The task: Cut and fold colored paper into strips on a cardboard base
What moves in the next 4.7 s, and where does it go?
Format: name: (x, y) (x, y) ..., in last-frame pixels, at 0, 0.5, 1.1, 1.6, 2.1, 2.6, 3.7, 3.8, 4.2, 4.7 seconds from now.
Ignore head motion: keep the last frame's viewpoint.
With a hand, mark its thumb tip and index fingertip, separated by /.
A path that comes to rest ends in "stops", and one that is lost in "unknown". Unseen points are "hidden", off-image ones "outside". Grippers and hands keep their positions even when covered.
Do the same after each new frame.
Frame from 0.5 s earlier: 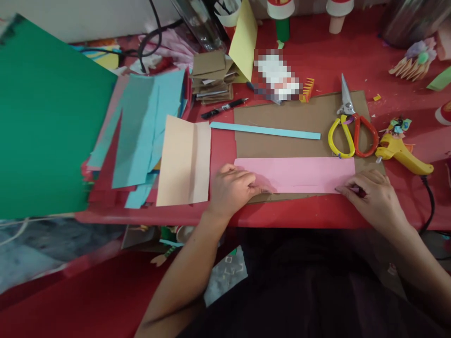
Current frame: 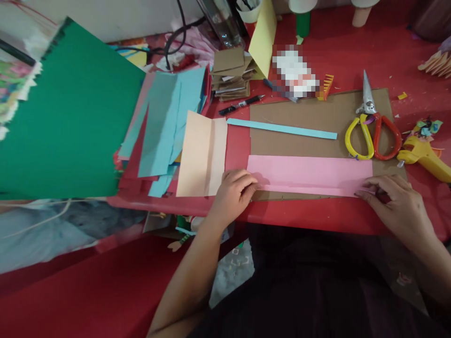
narrow light blue paper strip: (282, 129) (282, 129) (282, 129) (282, 129) (282, 129) (291, 145) (293, 189) (291, 189) (289, 186) (274, 137)
pink paper sheet: (310, 176) (308, 173) (308, 174) (307, 173) (315, 174) (319, 173) (320, 171) (320, 171) (317, 172) (311, 175)
left hand: (257, 181)/(256, 190) (262, 190)/(284, 181) (272, 203)/(273, 178) (320, 215)/(318, 185) (310, 167)/(321, 159) (324, 145)/(328, 149) (341, 190)/(341, 192) (339, 189)/(339, 192) (337, 183)/(339, 185) (342, 201)/(347, 193)
right hand: (359, 188)/(359, 188) (365, 202)/(341, 190) (358, 205)/(341, 192) (360, 204)/(347, 192) (372, 201)/(363, 195) (374, 201)/(362, 194) (372, 199)/(358, 195) stops

